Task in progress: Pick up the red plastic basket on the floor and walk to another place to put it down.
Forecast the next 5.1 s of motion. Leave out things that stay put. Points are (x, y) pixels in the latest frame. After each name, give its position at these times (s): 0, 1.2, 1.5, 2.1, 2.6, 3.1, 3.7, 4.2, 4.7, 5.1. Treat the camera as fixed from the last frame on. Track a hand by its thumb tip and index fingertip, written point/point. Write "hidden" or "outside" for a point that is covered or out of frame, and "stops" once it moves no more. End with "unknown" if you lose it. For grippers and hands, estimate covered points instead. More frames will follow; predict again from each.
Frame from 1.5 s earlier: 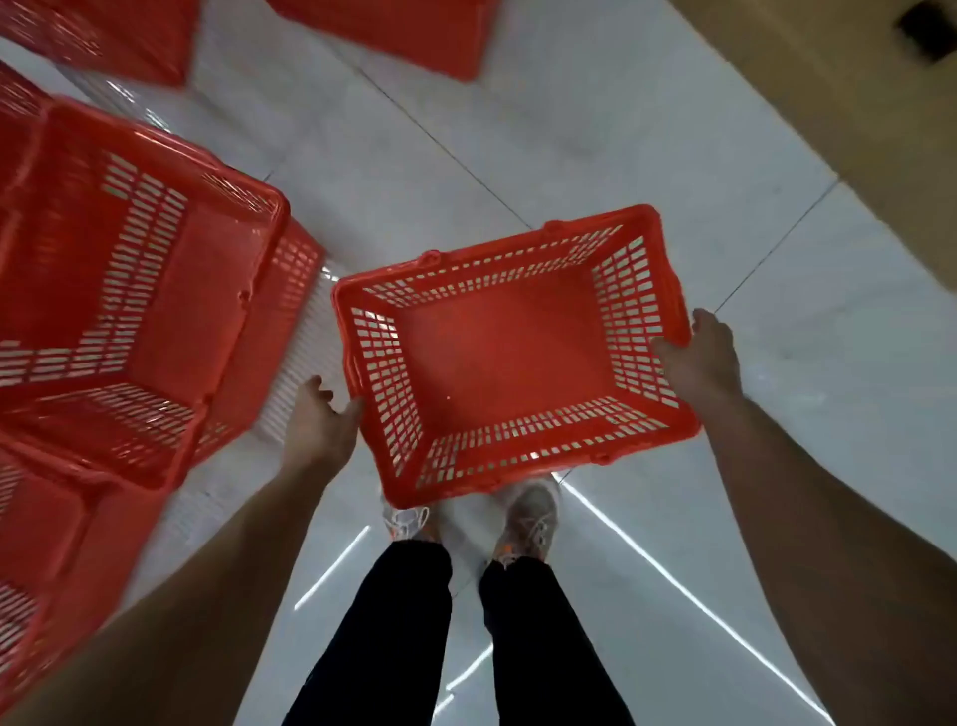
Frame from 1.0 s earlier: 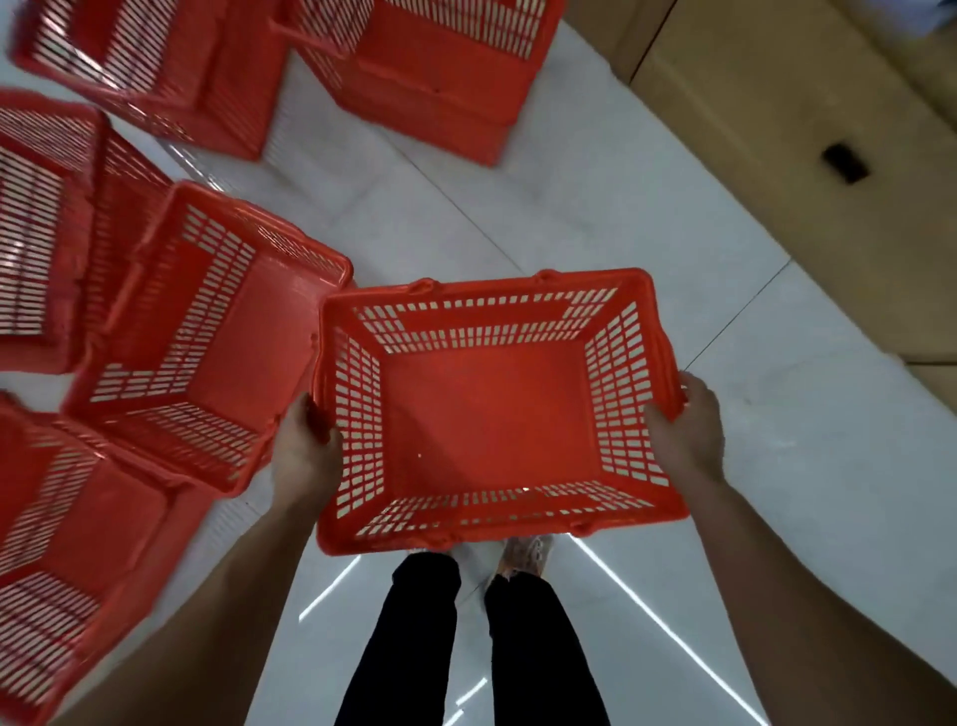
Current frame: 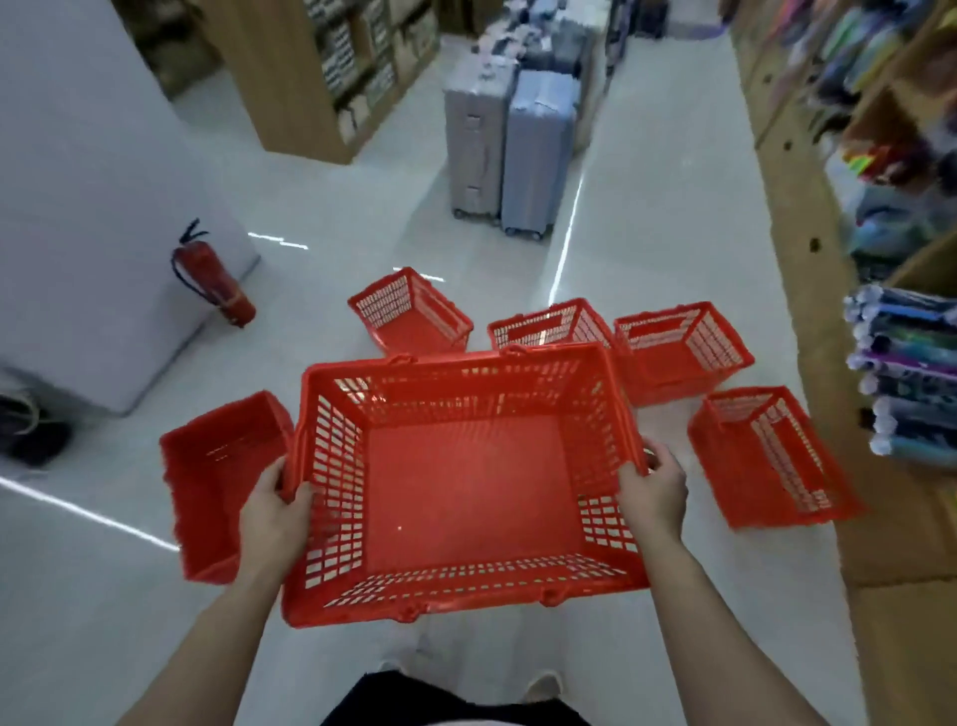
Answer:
red plastic basket: (467, 484) (123, 445) (158, 432) (181, 441) (197, 438) stops
left hand: (307, 482)/(293, 458) (60, 579)/(45, 602) (157, 532)/(151, 555) (195, 521)/(188, 544) (185, 478)/(166, 514) (153, 358)/(126, 363) (365, 352)/(368, 341) (667, 486)/(661, 450) (820, 488)/(804, 443) (876, 404)/(861, 380)
right hand: (626, 464)/(632, 441) (175, 344)/(158, 338) (174, 356)/(158, 352) (166, 384)/(159, 381) (211, 380)/(209, 371) (249, 309)/(265, 287) (507, 407)/(553, 397) (806, 649)/(874, 653) outside outside

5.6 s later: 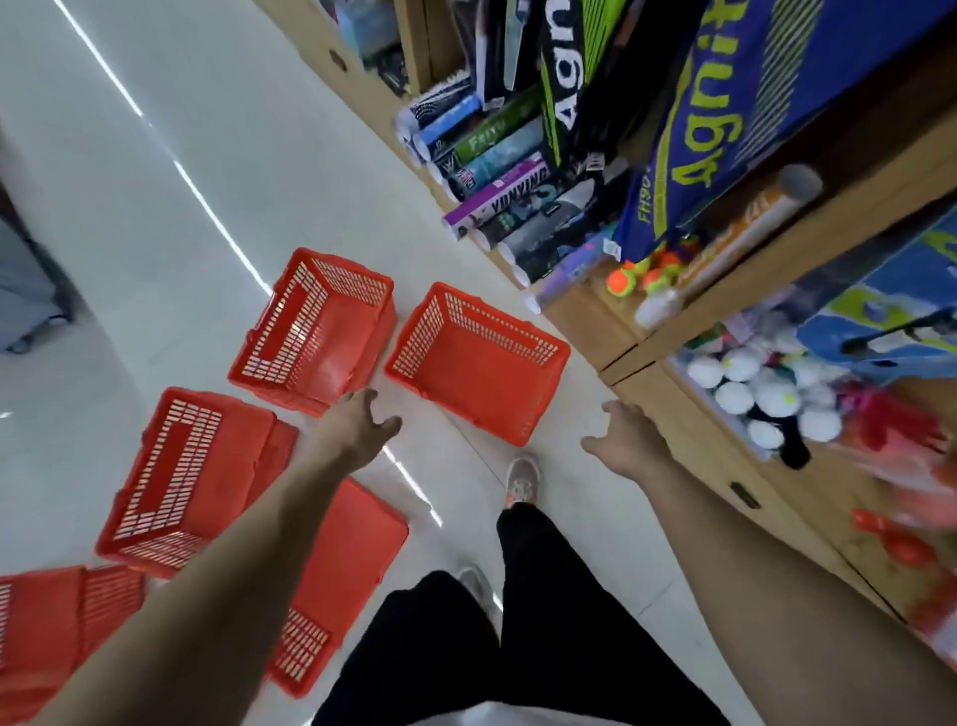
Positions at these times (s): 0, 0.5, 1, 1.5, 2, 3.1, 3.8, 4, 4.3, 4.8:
red plastic basket: (477, 362) (477, 362) (481, 365) (457, 381) (339, 404) outside outside outside outside outside
left hand: (399, 417)/(372, 395) (413, 356)/(400, 348) (419, 349)/(404, 336) (349, 364)/(344, 364) (150, 502)/(139, 504) unknown
right hand: (579, 441)/(605, 406) (531, 383)/(549, 376) (544, 399)/(556, 390) (555, 380)/(562, 370) (470, 323)/(469, 304) outside outside outside outside outside

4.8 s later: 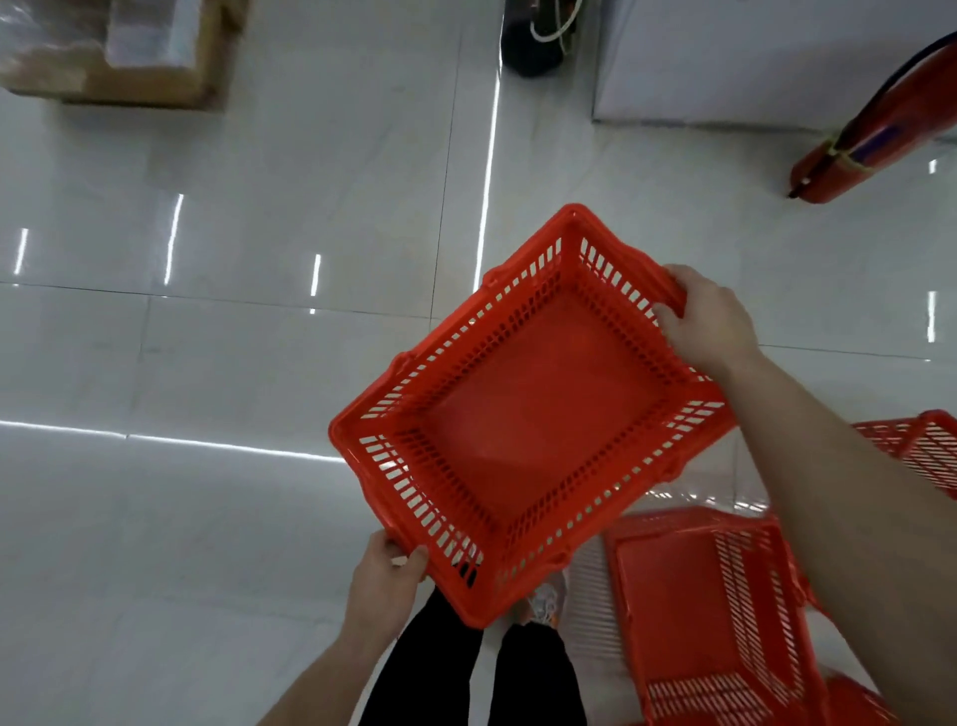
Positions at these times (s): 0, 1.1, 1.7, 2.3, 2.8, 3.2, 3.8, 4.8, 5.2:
red plastic basket: (535, 415) (512, 384) stops
left hand: (427, 542)/(409, 537) outside unknown
right hand: (656, 308)/(661, 273) outside unknown

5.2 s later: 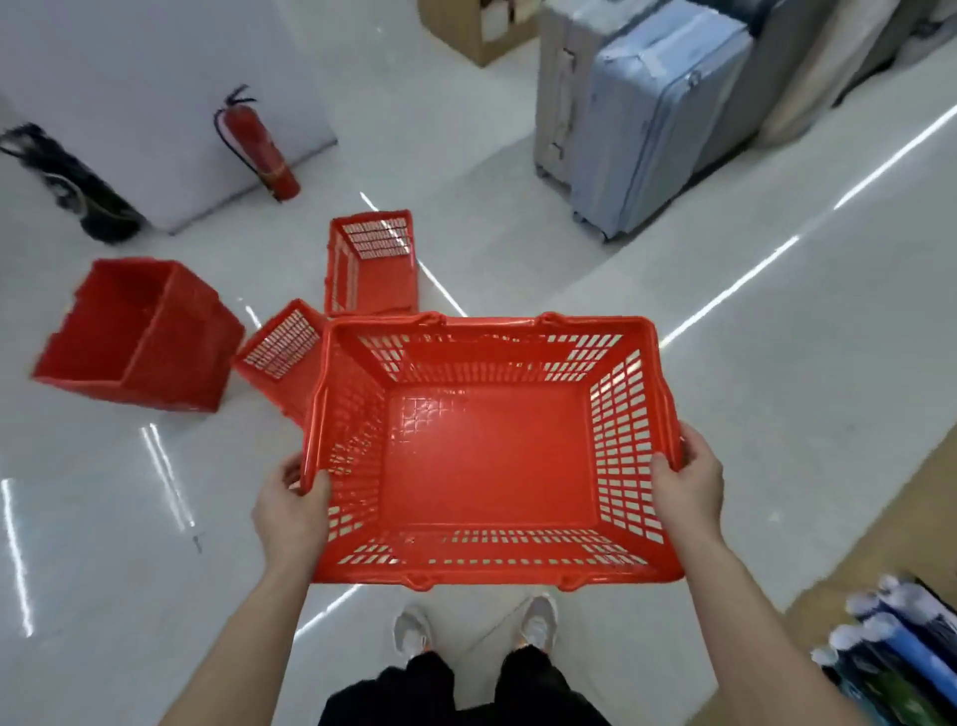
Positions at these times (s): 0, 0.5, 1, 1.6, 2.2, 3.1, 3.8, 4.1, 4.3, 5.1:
red plastic basket: (493, 452) (151, 522) outside outside (10, 304) (128, 326) stops
left hand: (323, 472)/(308, 455) outside outside outside outside (27, 342)/(13, 368) outside outside outside (91, 478)/(138, 443)
right hand: (657, 450)/(660, 424) (239, 454)/(241, 413) outside outside outside (105, 246)/(115, 236) (17, 202)/(62, 190) (4, 288)/(62, 293) outside/(38, 389) (154, 649)/(216, 670)

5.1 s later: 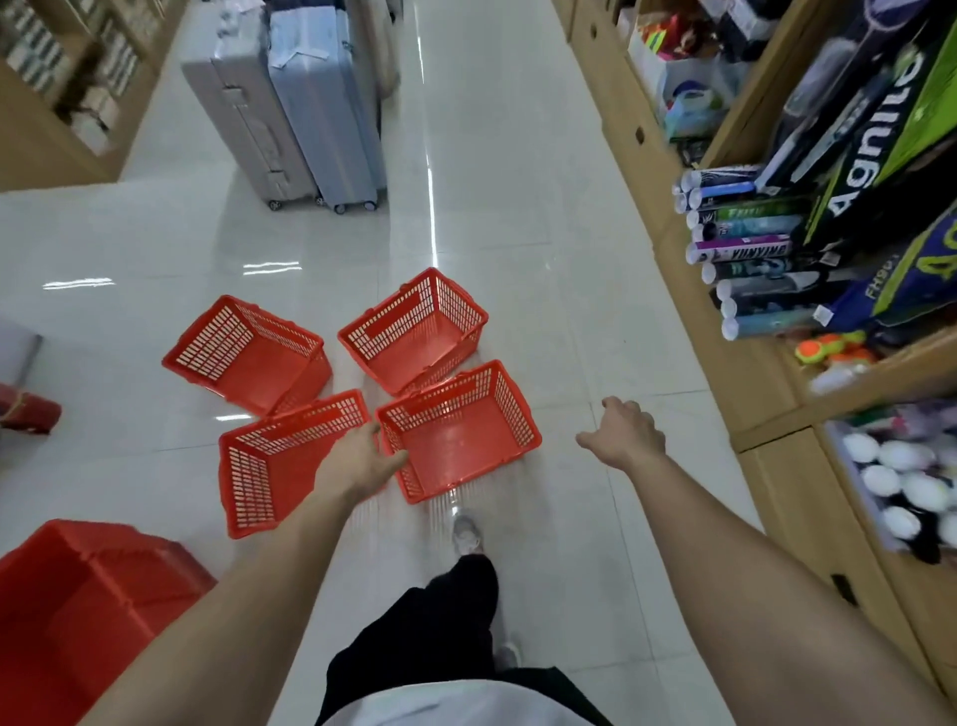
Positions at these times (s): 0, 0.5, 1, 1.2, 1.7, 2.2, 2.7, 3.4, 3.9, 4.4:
red plastic basket: (459, 431) (459, 431) (461, 426) (461, 429) (475, 415) (341, 459) (95, 676) outside (44, 644) (39, 652)
left hand: (410, 453)/(387, 434) (418, 402)/(393, 400) (418, 463)/(394, 465) (416, 468)/(387, 465) (394, 458)/(383, 469) (245, 634)/(233, 657) outside outside outside outside
right hand: (579, 437)/(609, 409) (516, 376)/(528, 358) (510, 408)/(515, 393) (520, 406)/(518, 391) (540, 362)/(535, 348) (405, 325)/(383, 308) (90, 490)/(60, 470) outside outside outside

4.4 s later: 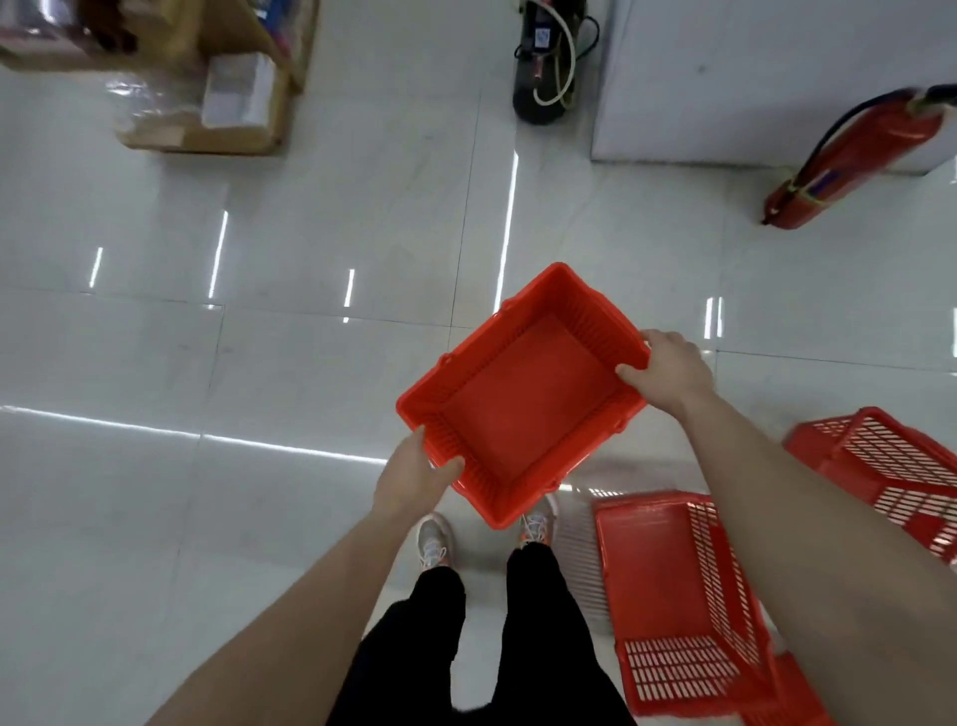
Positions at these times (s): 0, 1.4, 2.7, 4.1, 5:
red plastic basket: (526, 395) (537, 375) (537, 375) hidden hidden
red plastic basket: (680, 602) (680, 602) (686, 636) (564, 433) (525, 404)
left hand: (463, 459)/(438, 438) outside (675, 530)/(670, 515) (382, 555)/(360, 542) (473, 493)/(416, 491)
right hand: (619, 370)/(641, 339) outside outside (767, 370)/(775, 324) (657, 357)/(665, 312)

